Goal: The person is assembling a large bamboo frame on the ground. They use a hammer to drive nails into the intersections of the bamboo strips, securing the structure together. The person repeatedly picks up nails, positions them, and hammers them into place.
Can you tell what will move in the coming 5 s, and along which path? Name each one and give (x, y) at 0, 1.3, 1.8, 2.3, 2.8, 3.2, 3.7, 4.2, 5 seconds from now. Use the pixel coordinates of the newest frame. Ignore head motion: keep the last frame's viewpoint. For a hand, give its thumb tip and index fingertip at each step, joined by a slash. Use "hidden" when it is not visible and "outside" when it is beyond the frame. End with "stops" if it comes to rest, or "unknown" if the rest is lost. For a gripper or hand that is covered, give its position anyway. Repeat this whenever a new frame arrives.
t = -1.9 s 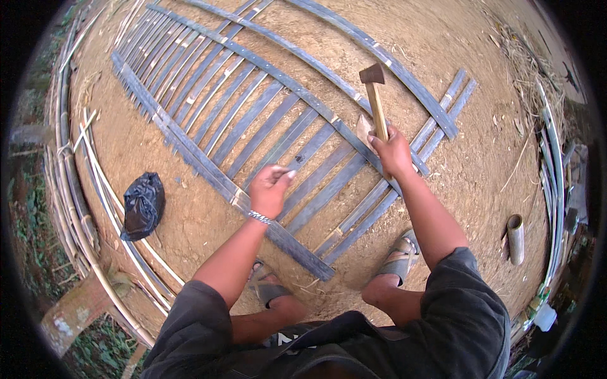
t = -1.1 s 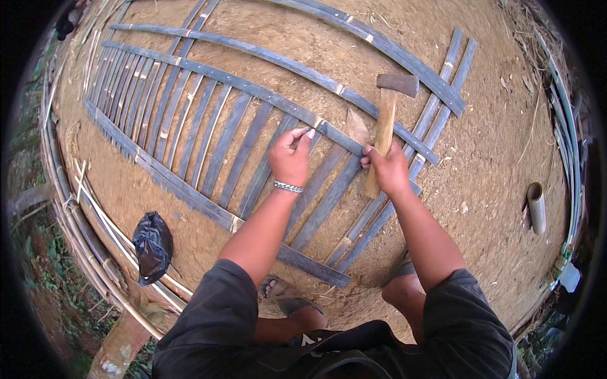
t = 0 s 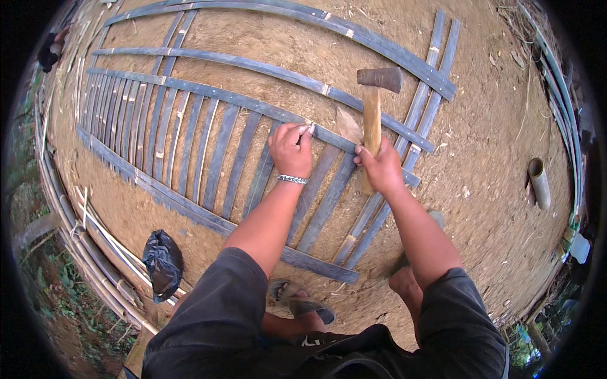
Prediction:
wooden-handled hatchet hammer: (373, 114) (336, 151) (345, 141) (340, 144) (358, 128) (363, 104) (364, 103) (361, 104) (345, 141)
left hand: (309, 130)/(306, 129) (313, 132)/(310, 131) (312, 133)/(310, 130) (313, 134)/(312, 131) (315, 130)/(311, 129) (288, 136)/(287, 125) (298, 135)/(281, 112) (307, 150)/(298, 120) (304, 144)/(296, 114)
right hand: (358, 148)/(364, 144) (354, 185)/(356, 157) (354, 183)/(358, 153) (356, 182)/(357, 155) (360, 166)/(367, 142) (357, 132)/(360, 117) (359, 129)/(362, 118) (357, 133)/(360, 122) (350, 178)/(354, 151)

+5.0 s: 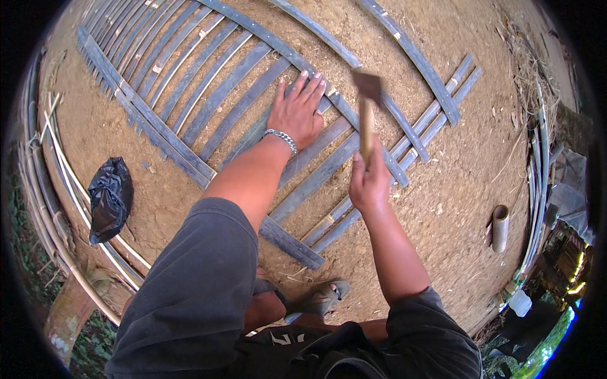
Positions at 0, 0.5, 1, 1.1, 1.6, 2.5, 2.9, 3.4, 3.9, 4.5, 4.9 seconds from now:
wooden-handled hatchet hammer: (366, 118) (361, 120) (404, 123) (413, 143) (360, 118) (347, 116) (399, 137) (424, 188) (427, 194) stops
right hand: (355, 156)/(367, 132) (356, 156)/(369, 132) (363, 158)/(380, 135) (358, 158)/(374, 134) (352, 157)/(365, 135) (348, 156)/(358, 142) (383, 169)/(395, 158) (411, 191)/(431, 184) (342, 115)/(353, 105) stops

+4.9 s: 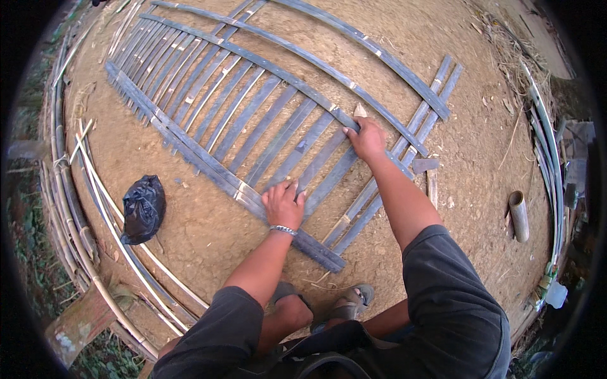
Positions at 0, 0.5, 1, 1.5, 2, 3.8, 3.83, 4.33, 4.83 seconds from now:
small metal nail: hidden hidden hidden hidden (104, 184) (345, 125) stops
left hand: (303, 194)/(296, 182) (136, 209)/(133, 210) (149, 208)/(148, 207) (146, 207)/(146, 208) (117, 180)/(114, 177) (344, 127)/(342, 125) stops
right hand: (345, 130)/(353, 120) (383, 129)/(393, 120) (392, 146)/(402, 141) (390, 152)/(400, 145) (389, 150)/(398, 144) (344, 191)/(350, 179) (344, 191)/(350, 180) (366, 180)/(372, 171) (419, 216)/(435, 207)

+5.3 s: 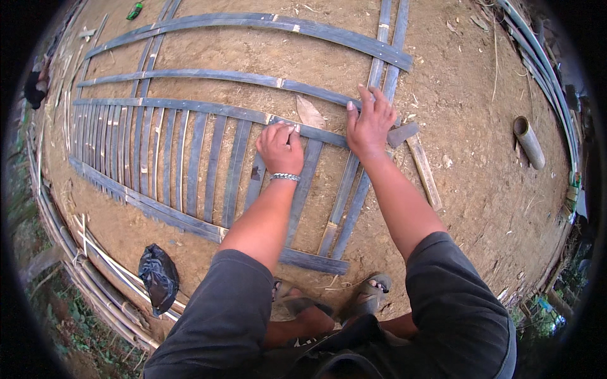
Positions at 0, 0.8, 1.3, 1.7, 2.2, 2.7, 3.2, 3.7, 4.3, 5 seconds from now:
wooden-handled hatchet hammer: (419, 159) (419, 159) (417, 155) (380, 152) (313, 141) (319, 141) (309, 146) (323, 124) (305, 141) (315, 150)
left hand: (294, 130)/(291, 128) (296, 132)/(293, 130) (296, 131)/(294, 130) (298, 131)/(295, 128) (298, 131)/(295, 130) (298, 132)/(296, 129) (299, 132)/(295, 129) (281, 137)/(271, 120) stops
right hand: (351, 105)/(362, 86) (361, 115)/(376, 98) (421, 183)/(432, 168) (377, 193)/(382, 174) (340, 178)/(341, 154) (341, 179)/(344, 150) (341, 181)/(340, 154) (340, 158)/(346, 135) (343, 178)/(345, 149) (344, 179)/(346, 153)

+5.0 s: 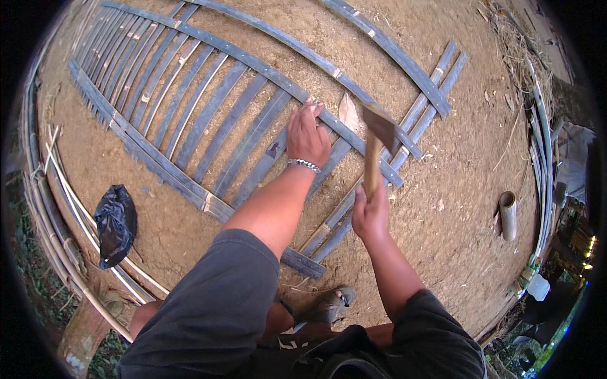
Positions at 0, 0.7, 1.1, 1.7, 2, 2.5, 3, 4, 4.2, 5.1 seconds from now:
wooden-handled hatchet hammer: (374, 153) (390, 173) (353, 148) (435, 188) (434, 197) stops
left hand: (316, 124)/(313, 103) (318, 126)/(318, 103) (318, 128)/(317, 108) (313, 118)/(314, 98) (250, 149)/(245, 131) (213, 205)/(200, 195) (210, 216)/(199, 209) (122, 212)/(122, 209) (118, 213)/(115, 211) (289, 216)/(288, 212)
right hand: (358, 188)/(370, 166) (353, 187)/(366, 169) (352, 189)/(361, 175) (418, 211)/(436, 204) (390, 193)/(412, 178) (333, 115)/(341, 112) (332, 112)/(344, 108) (340, 116)/(351, 105) (358, 125)/(367, 110) (345, 138)/(354, 128)

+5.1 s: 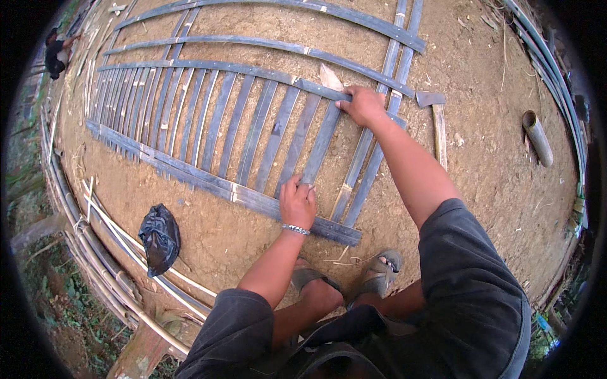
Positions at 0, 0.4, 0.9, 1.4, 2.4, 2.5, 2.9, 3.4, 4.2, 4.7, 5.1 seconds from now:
small metal nail: (311, 189) (311, 185) (313, 185) (308, 200) (299, 226) (300, 226) (294, 223) (292, 224) (289, 223) (292, 223) (275, 225)
left hand: (312, 190)/(309, 187) (312, 187)/(310, 184) (313, 187)/(310, 186) (319, 182)/(312, 174) (302, 221)/(300, 227) (300, 222)/(300, 228) (294, 218)/(296, 222) (293, 219)/(294, 223) (291, 220)/(290, 223) (294, 218)/(292, 221) (277, 220)/(276, 225)
right hand: (338, 104)/(345, 94) (338, 103)/(346, 93) (339, 104)/(348, 92) (348, 102)/(357, 89) (343, 99)/(354, 87) (342, 99)/(353, 88) (342, 100)/(353, 88) (341, 101)/(351, 90) stops

